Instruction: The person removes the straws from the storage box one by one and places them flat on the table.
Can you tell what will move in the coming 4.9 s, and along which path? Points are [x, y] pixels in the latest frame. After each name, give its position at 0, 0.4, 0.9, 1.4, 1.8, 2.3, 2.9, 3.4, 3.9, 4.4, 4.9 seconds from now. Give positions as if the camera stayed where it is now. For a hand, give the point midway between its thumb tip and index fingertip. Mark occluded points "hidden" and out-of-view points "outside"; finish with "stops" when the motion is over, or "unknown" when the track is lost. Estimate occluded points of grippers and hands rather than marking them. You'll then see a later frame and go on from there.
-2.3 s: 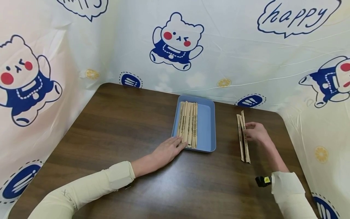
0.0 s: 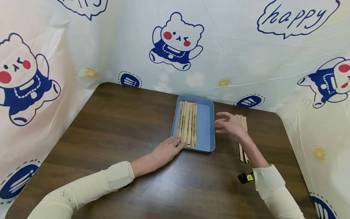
paper-wrapped straw: hidden hidden [195, 125] [196, 125] [198, 125] [208, 121] [226, 125] [237, 130] [244, 136] [250, 138] [250, 140]
right hand: [212, 118] [199, 119] [192, 121] [191, 123] [192, 122] [204, 117] [222, 122] [233, 128] [239, 132] [245, 136] [246, 137]

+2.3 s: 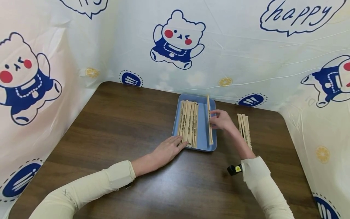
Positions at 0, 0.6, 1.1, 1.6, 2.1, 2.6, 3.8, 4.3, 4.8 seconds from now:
paper-wrapped straw: [209, 120] [228, 124] [239, 129] [246, 136] [252, 137] stops
right hand: [205, 117] [224, 121] [235, 127] [241, 132] [247, 135] [248, 137] [243, 131] [228, 125] [211, 122]

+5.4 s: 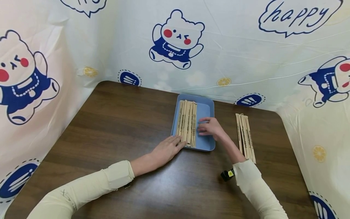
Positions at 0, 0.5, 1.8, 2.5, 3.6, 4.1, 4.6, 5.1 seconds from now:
paper-wrapped straw: [194, 125] [194, 125] [194, 124] [193, 124] [195, 123] [199, 121] [205, 120] [214, 119]
right hand: [194, 124] [191, 123] [190, 123] [189, 122] [192, 123] [195, 118] [200, 116] [210, 114]

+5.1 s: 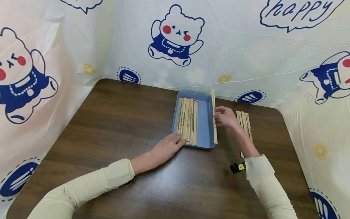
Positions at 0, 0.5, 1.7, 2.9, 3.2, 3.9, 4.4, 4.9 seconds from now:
paper-wrapped straw: [214, 117] [232, 123] [245, 135] [245, 136] hidden hidden hidden hidden
right hand: [210, 112] [228, 118] [240, 130] [237, 127] [231, 122] [203, 115] [195, 118] [192, 120]

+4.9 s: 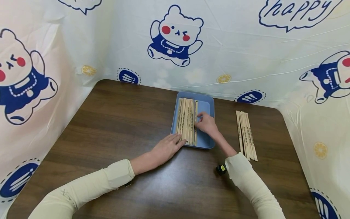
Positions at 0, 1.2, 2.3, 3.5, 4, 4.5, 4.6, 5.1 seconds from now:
paper-wrapped straw: [196, 123] [203, 121] [234, 129] [240, 134] stops
right hand: [192, 120] [198, 117] [229, 126] [235, 131] [238, 132] [228, 124] [225, 122] [207, 116]

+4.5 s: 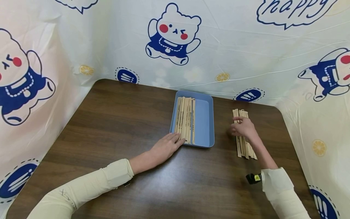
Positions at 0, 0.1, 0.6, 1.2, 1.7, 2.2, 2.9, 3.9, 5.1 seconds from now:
paper-wrapped straw: [194, 122] [194, 122] [194, 122] [194, 122] [194, 122] [194, 122] [198, 121] [220, 119] [238, 131]
right hand: [227, 122] [223, 121] [206, 115] [194, 118] [189, 120] [189, 121] [192, 119] [216, 117] [233, 129]

